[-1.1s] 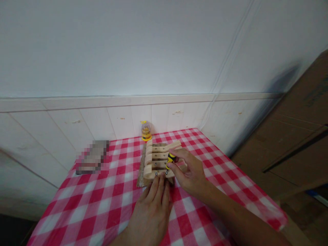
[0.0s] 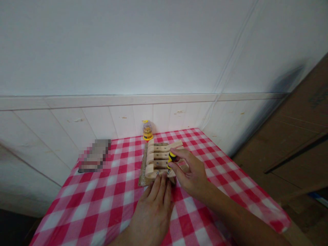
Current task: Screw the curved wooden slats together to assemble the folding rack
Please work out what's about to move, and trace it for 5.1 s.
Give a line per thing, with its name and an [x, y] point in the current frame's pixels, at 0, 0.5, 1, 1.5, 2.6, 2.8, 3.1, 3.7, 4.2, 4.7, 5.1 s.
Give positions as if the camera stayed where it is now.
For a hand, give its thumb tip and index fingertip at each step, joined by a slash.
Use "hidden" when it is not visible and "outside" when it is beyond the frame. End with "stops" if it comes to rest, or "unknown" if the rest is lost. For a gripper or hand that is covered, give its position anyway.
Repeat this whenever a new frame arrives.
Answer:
yellow and black screwdriver: [172, 159] [170, 158] [165, 160] [162, 161] [159, 162] stops
left hand: [167, 198]/[172, 182] [167, 198]/[172, 182] [168, 200]/[173, 183] [170, 201]/[173, 184] [171, 200]/[174, 182] [169, 200]/[173, 182] [170, 201]/[172, 183] [173, 203]/[173, 185] stops
right hand: [172, 161]/[169, 149] [170, 161]/[172, 148] [166, 163]/[164, 151] [165, 165]/[161, 151] [162, 166]/[156, 153] stops

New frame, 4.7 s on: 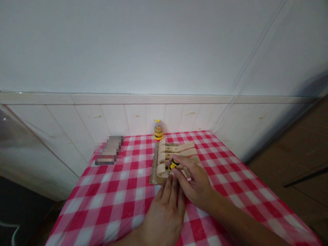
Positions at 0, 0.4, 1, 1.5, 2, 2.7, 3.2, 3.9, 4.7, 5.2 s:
yellow and black screwdriver: [173, 164] [173, 164] [174, 164] [187, 158] stops
left hand: [185, 205]/[184, 184] [184, 203]/[184, 185] [184, 202]/[183, 183] [184, 203]/[183, 185] [184, 203]/[183, 185] [182, 202]/[183, 185] [181, 203]/[184, 185] [180, 202]/[183, 185] [179, 202]/[183, 185] [183, 198]/[183, 181]
right hand: [176, 168]/[172, 156] [175, 167]/[172, 155] [176, 166]/[172, 154] [187, 161]/[187, 148] [187, 162]/[185, 149] [184, 162]/[185, 153] [188, 162]/[187, 149] [183, 162]/[185, 153] [187, 162]/[186, 153] [186, 160]/[187, 150]

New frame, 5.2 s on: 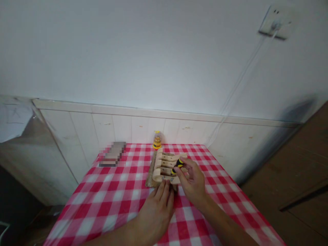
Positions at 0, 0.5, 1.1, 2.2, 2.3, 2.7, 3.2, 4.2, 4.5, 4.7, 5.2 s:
yellow and black screwdriver: [178, 166] [172, 166] [171, 167] [171, 167] [170, 167] [170, 168] [167, 170] [177, 166] [178, 166] [177, 167] [175, 169]
right hand: [177, 166]/[178, 158] [172, 167]/[173, 158] [172, 169]/[171, 160] [170, 169]/[172, 159] [171, 171]/[171, 160] [170, 171]/[170, 161] [170, 172]/[168, 163] [177, 167]/[177, 158] [179, 167]/[178, 158] [178, 168]/[175, 159] [178, 170]/[173, 162]

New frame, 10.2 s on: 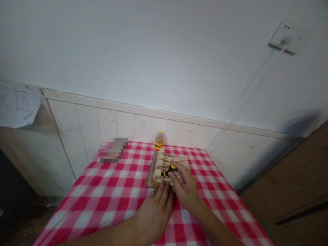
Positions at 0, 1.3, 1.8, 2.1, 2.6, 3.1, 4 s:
yellow and black screwdriver: [170, 169] [169, 171] [169, 171] [170, 170] [180, 167] [180, 167] [178, 170]
right hand: [171, 171]/[169, 161] [169, 172]/[168, 162] [171, 174]/[169, 162] [170, 173]/[169, 161] [179, 169]/[180, 158] [179, 170]/[178, 157] [178, 173]/[176, 161]

